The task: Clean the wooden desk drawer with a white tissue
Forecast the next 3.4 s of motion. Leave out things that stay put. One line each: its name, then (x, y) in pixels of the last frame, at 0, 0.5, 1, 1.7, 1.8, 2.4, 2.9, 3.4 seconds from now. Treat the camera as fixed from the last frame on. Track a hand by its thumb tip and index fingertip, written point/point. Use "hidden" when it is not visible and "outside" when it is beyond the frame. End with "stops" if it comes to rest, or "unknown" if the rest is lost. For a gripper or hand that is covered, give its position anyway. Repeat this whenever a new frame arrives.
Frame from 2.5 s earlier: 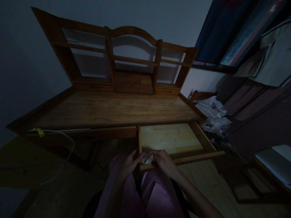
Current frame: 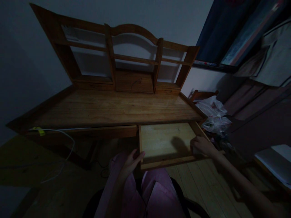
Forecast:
white tissue: hidden (167, 154) (143, 157) (210, 139) (211, 139) (212, 141) (213, 143) (205, 136)
right hand: (193, 144)/(192, 150) (167, 149)/(163, 157) (147, 151)/(140, 154) (213, 140)/(206, 136) (214, 141)/(207, 136) unknown

